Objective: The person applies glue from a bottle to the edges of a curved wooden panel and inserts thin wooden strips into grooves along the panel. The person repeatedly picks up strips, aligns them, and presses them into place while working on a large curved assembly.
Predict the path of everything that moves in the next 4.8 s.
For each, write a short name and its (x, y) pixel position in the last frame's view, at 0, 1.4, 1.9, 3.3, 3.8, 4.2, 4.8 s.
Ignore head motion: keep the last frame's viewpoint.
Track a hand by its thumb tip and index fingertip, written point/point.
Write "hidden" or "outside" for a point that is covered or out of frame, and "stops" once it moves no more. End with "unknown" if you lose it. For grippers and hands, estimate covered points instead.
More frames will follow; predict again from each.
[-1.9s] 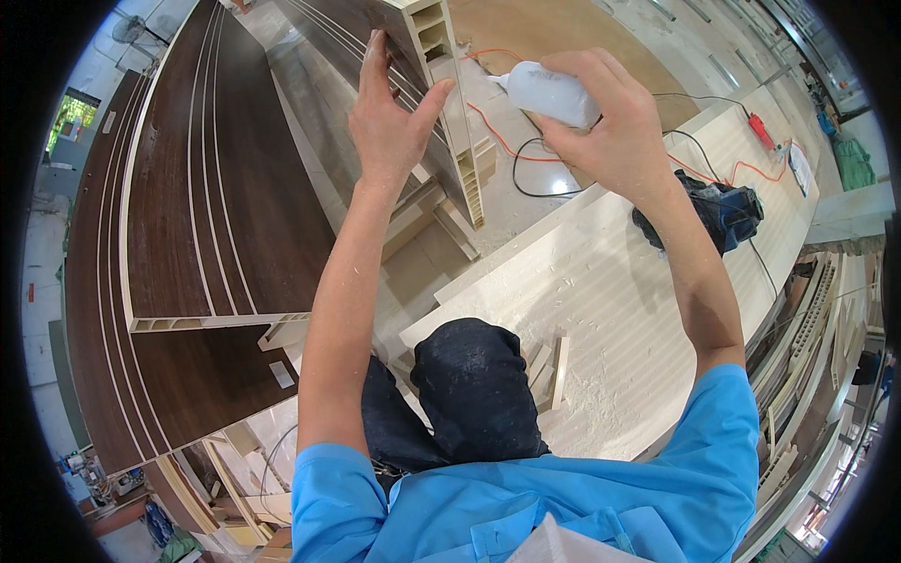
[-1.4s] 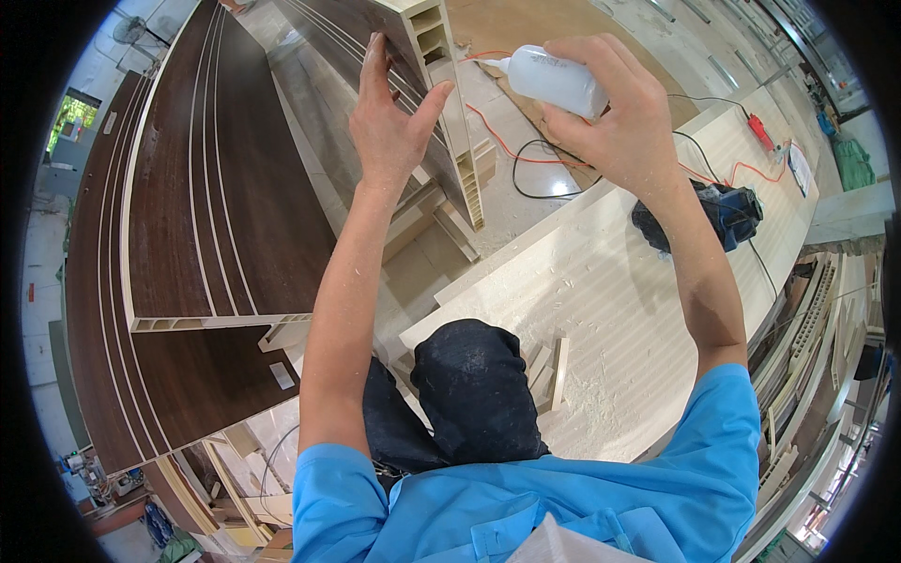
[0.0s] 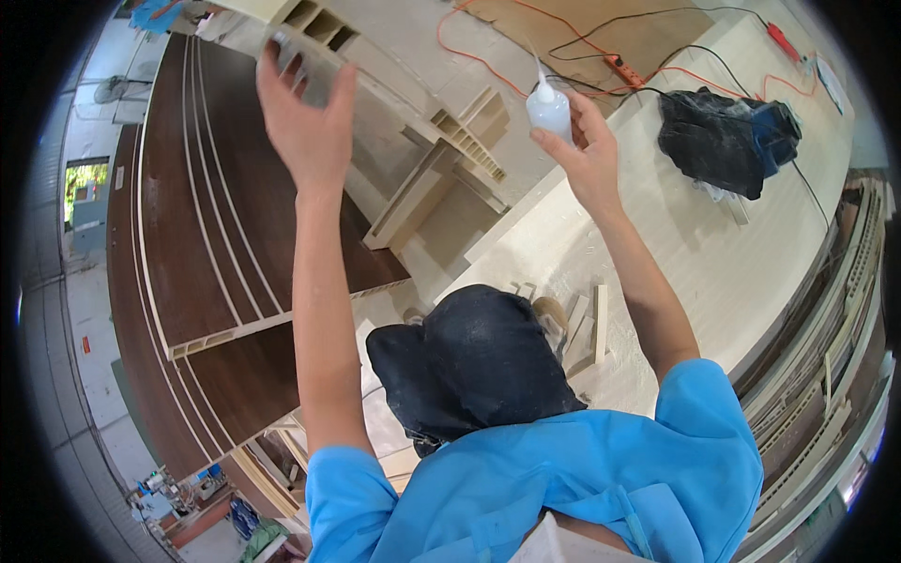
white plastic glue bottle: (549, 114) (536, 219) (498, 228) (430, 442) (412, 428) (385, 406) (316, 325)
thin pale wooden strip: hidden hidden (426, 305) (273, 301) stops
left hand: (355, 67)/(278, 43) (516, 305)/(502, 295) (425, 327)/(420, 309) (256, 305)/(230, 282) (255, 302)/(228, 278) (250, 306)/(230, 279) (236, 325)/(224, 305)
right hand: (534, 133)/(555, 95) (527, 235)/(536, 204) (476, 244)/(513, 203) (413, 447)/(439, 431) (396, 431)/(420, 418) (373, 411)/(393, 396) (300, 333)/(318, 309)

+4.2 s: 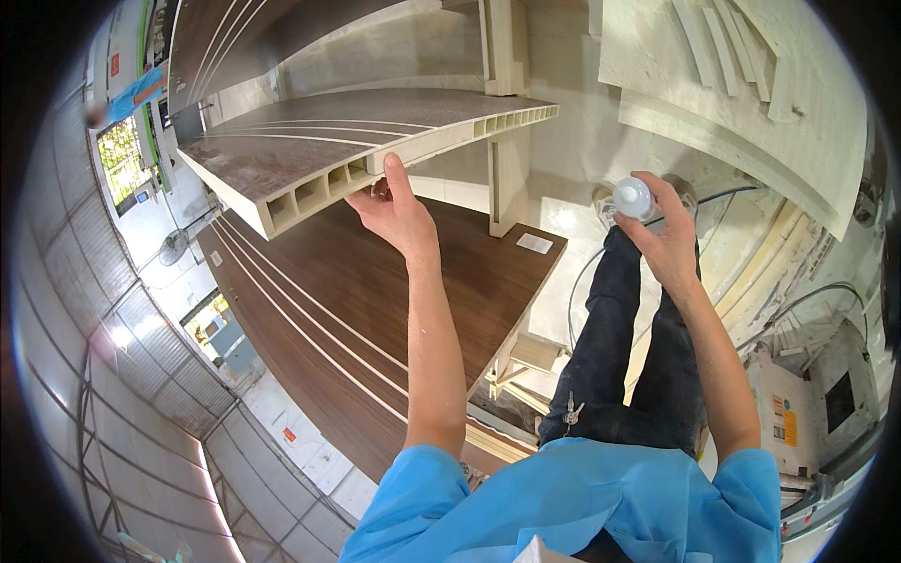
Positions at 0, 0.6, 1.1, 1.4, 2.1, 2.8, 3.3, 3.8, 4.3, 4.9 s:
white plastic glue bottle: (633, 198) (490, 158) (478, 162) (469, 158) (470, 160) (475, 162) (480, 154) (483, 153) (491, 147) (512, 133)
thin pale wooden strip: (422, 146) (418, 150) (415, 153) (407, 156) (403, 159) (408, 160) (410, 150) (417, 149) (428, 144) (406, 145)
left hand: (388, 157)/(351, 158) (380, 189)/(352, 176) (375, 177)/(360, 176) (364, 182)/(350, 184) (370, 177)/(345, 200) (367, 175)/(349, 179) (360, 177)/(367, 179) (377, 171)/(361, 180) (397, 163)/(380, 164) (389, 161)/(352, 160)
right hand: (622, 216)/(635, 176) (477, 178)/(481, 138) (461, 179)/(472, 140) (451, 177)/(462, 145) (450, 181)/(463, 142) (456, 182)/(467, 146) (464, 167)/(477, 132) (469, 165)/(482, 128) (479, 156)/(486, 124) (504, 160)/(495, 117)

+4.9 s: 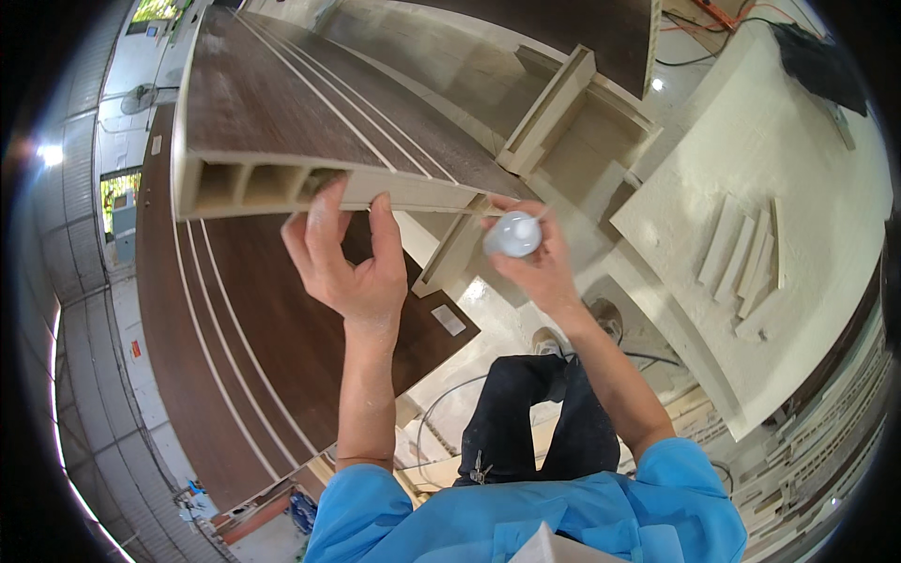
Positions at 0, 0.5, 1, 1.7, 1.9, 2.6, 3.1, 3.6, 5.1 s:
white plastic glue bottle: (514, 235) (573, 172) (583, 193) (608, 168) (601, 156) (542, 138) (474, 109) (432, 125) (578, 147)
left hand: (378, 195)/(340, 171) (370, 175)/(334, 153) (371, 160)/(336, 135) (375, 155)/(344, 129) (376, 153)/(345, 130) (381, 157)/(295, 138) stops
right hand: (488, 257)/(507, 207) (549, 192)/(581, 146) (562, 213)/(591, 166) (583, 192)/(603, 131) (578, 181)/(591, 113) (530, 164)/(484, 84) (499, 163)/(441, 29) (455, 165)/(373, 40) (573, 167)/(555, 114)

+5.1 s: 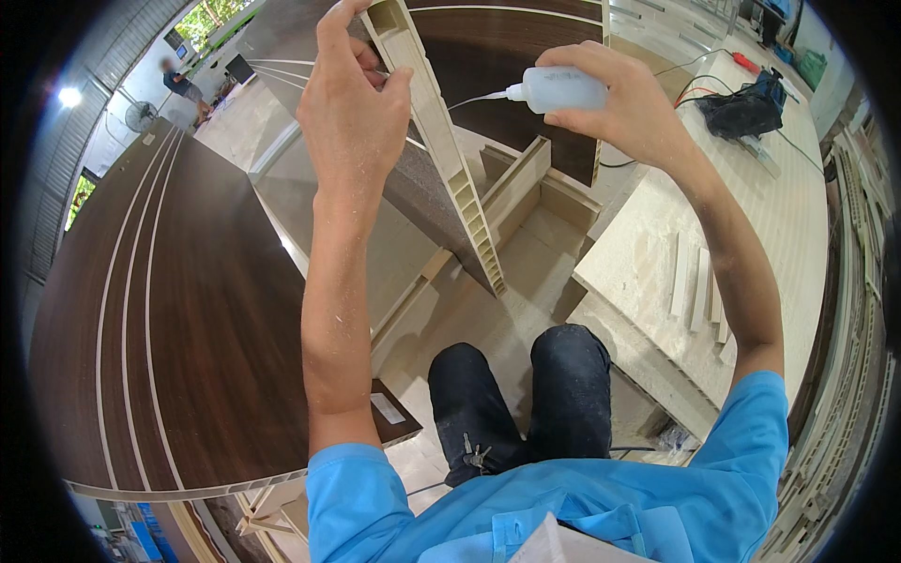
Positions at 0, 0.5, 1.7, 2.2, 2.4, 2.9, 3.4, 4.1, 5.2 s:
white plastic glue bottle: (563, 90) (553, 71) (534, 6) (573, 26) (576, 113) (558, 136) (551, 129) (595, 126) (622, 250)
left hand: (406, 70)/(368, 7) (407, 71)/(371, 7) (407, 71)/(370, 6) (410, 69)/(367, 4) (401, 66)/outside (400, 64)/outside (401, 67)/outside (394, 75)/(372, 10) (392, 75)/(387, 36)
right hand: (559, 112)/(546, 63) (554, 92)/(532, 41) (544, 25)/outside (574, 53)/outside (571, 137)/(557, 85) (559, 155)/(542, 114) (556, 145)/(532, 103) (577, 147)/(591, 102) (611, 247)/(631, 240)

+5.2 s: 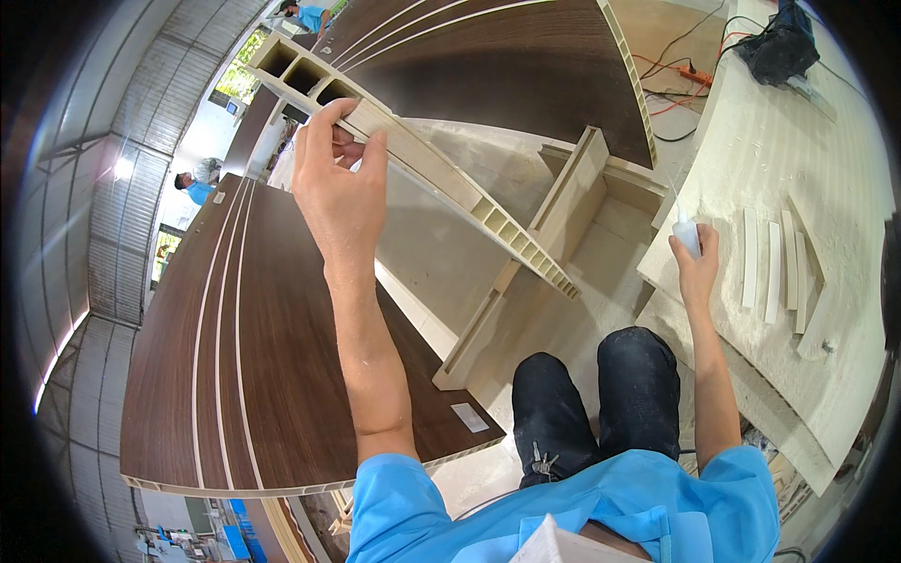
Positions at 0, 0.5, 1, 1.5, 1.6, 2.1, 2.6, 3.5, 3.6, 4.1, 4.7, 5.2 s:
white plastic glue bottle: (687, 238) (679, 238) (781, 343) (793, 485) (788, 494) (774, 494) outside outside outside outside (257, 501) (266, 504)
thin pale wooden strip: (421, 156) (407, 168) (407, 168) (407, 168) (407, 168) hidden hidden hidden hidden hidden hidden hidden
thin pale wooden strip: (773, 272) (773, 272) (773, 272) (774, 253) (772, 258) (572, 543) (263, 553) (212, 494) (217, 493) (229, 491) (224, 485) (190, 492)
left hand: (379, 135)/(358, 103) (500, 156)/(470, 127) (774, 304)/(758, 295) (786, 313)/(776, 302) (778, 318)/(769, 315) outside/(542, 552) (255, 548)/(249, 533) (194, 478)/(188, 468) (194, 478)/(188, 468) (191, 473)/(190, 472) (189, 475)/(191, 472) (187, 473)/(135, 442)
right hand: (674, 237)/(695, 225) (663, 238)/(688, 224) (767, 341)/(795, 338) (779, 487)/(815, 471) (775, 495)/(806, 483) (758, 498)/(786, 473) outside outside outside outside (237, 505)/(266, 480) (247, 508)/(277, 483)

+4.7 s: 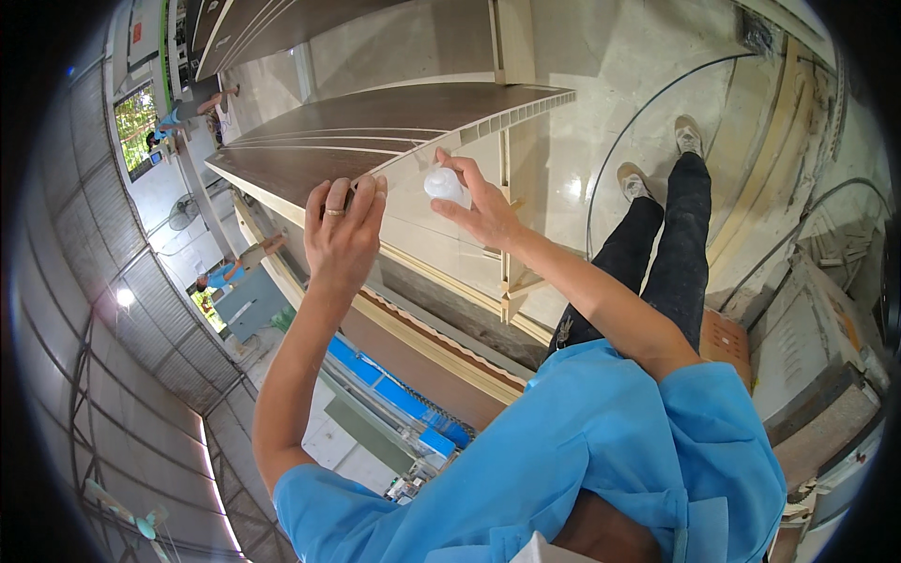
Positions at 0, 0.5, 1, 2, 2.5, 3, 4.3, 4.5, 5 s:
white plastic glue bottle: (446, 187) (456, 178) (471, 174) (490, 151) (482, 150) (700, 20) hidden hidden hidden
thin pale wooden strip: (414, 163) (397, 171) (420, 158) (437, 150) (445, 147) (457, 147) (469, 161) (462, 119) (476, 54)
left hand: (374, 202)/(377, 184) (374, 182)/(311, 165) (392, 163)/(307, 193) (427, 144)/(368, 171) (426, 157)/(449, 151) (426, 184)/(449, 150) (467, 186)/(477, 162) (459, 126)/(454, 103) (470, 86)/(468, 69)
right hand: (433, 204)/(442, 163) (443, 196)/(452, 153) (465, 182)/(464, 145) (486, 165)/(479, 131) (474, 164)/(477, 129) (687, 33)/(706, 8) (511, 162)/(472, 160) (447, 151)/(408, 145) (454, 98)/(436, 85)

